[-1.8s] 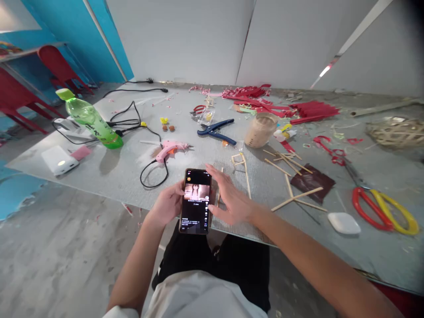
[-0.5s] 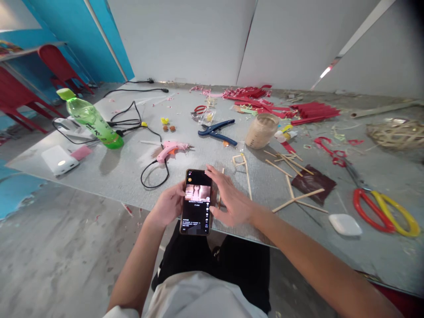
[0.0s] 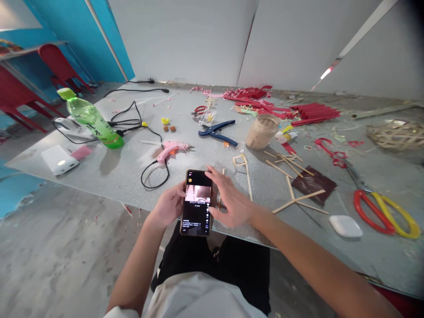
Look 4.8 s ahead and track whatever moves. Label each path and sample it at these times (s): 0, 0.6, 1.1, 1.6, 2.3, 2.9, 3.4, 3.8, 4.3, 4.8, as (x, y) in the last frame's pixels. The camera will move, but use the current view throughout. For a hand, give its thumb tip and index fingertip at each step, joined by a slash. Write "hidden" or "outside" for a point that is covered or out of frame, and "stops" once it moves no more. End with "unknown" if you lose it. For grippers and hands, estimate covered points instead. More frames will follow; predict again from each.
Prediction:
right hand: (211, 208)/(207, 173) (211, 208)/(206, 174) (210, 208)/(206, 174) (210, 209)/(206, 174) (209, 209)/(205, 174) (209, 208)/(205, 175) (204, 217)/(204, 176) (206, 208)/(204, 175) (198, 207)/(204, 170) (206, 207)/(207, 173)

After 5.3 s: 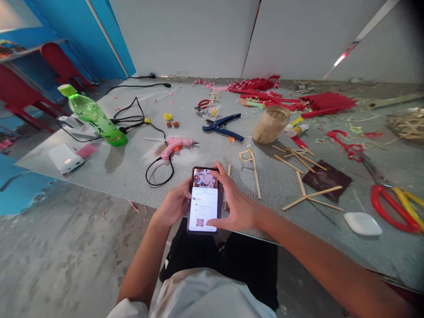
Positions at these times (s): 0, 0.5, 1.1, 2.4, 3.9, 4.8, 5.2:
right hand: (209, 224)/(211, 172) (215, 195)/(213, 168) (214, 203)/(210, 172) (230, 175)/(224, 174) (228, 184)/(225, 187) (226, 204)/(215, 207) (223, 208)/(211, 211)

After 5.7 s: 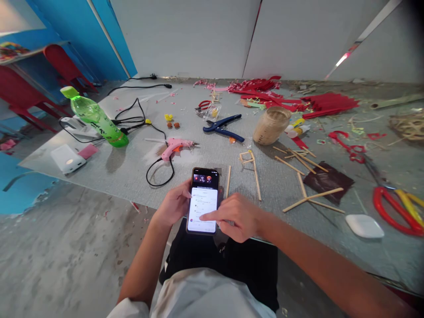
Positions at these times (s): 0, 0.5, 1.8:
right hand: (219, 222)/(201, 222) (220, 214)/(208, 214) (223, 204)/(211, 206)

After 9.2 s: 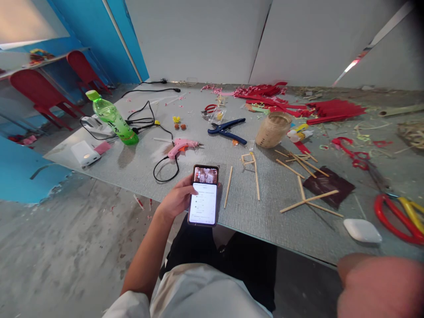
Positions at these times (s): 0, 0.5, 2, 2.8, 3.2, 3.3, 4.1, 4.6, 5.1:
left hand: (200, 194)/(205, 178) (201, 183)/(205, 176) (197, 191)/(206, 176) (202, 184)/(205, 176) (200, 180)/(204, 177) (199, 180)/(203, 178) (195, 186)/(203, 177) (203, 196)/(206, 179) (193, 189)/(203, 178)

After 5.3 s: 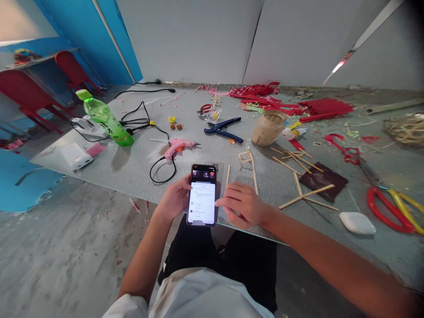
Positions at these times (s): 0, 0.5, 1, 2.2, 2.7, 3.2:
left hand: (192, 189)/(201, 178) (194, 187)/(205, 173) (203, 187)/(207, 175) (202, 264)/(206, 258) unknown
right hand: (225, 207)/(217, 207) (213, 231)/(228, 223) (214, 231)/(224, 222) (235, 190)/(238, 198) (234, 182)/(238, 193) (233, 186)/(234, 194)

